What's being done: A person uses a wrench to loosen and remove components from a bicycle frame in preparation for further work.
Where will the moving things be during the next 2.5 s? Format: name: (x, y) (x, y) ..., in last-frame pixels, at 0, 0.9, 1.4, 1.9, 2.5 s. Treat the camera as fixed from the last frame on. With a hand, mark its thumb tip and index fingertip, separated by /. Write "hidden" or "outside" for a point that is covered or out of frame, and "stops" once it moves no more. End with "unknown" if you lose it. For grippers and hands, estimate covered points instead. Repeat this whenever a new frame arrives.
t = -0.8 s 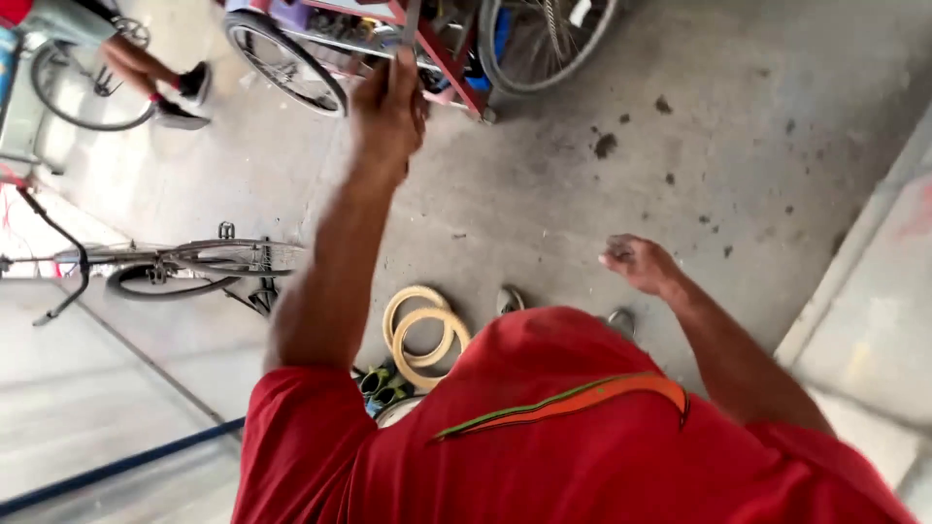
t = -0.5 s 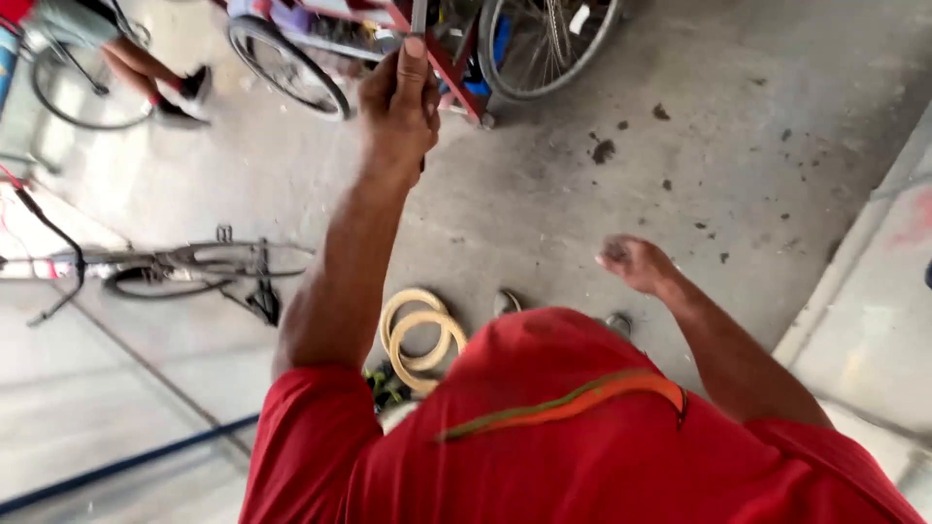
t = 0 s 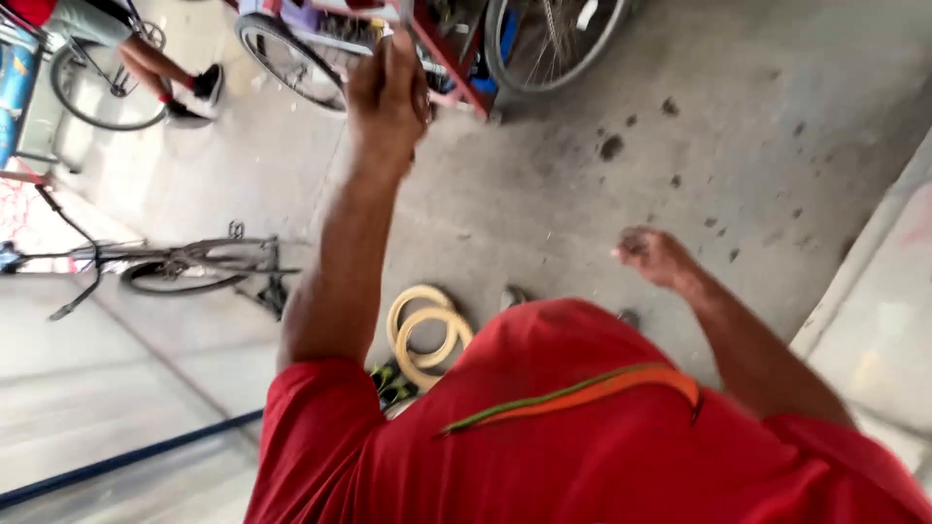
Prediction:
flat metal wrench: (402, 26) (338, 14) (358, 46) (394, 13) hidden
left hand: (395, 40)/(407, 90) (358, 56)/(394, 104) (343, 94)/(382, 149) (361, 69)/(357, 103) (393, 9)/(385, 16)
right hand: (614, 248)/(621, 233) (606, 246)/(618, 233) (607, 242)/(609, 232) (607, 238)/(614, 224) (593, 248)/(598, 242)

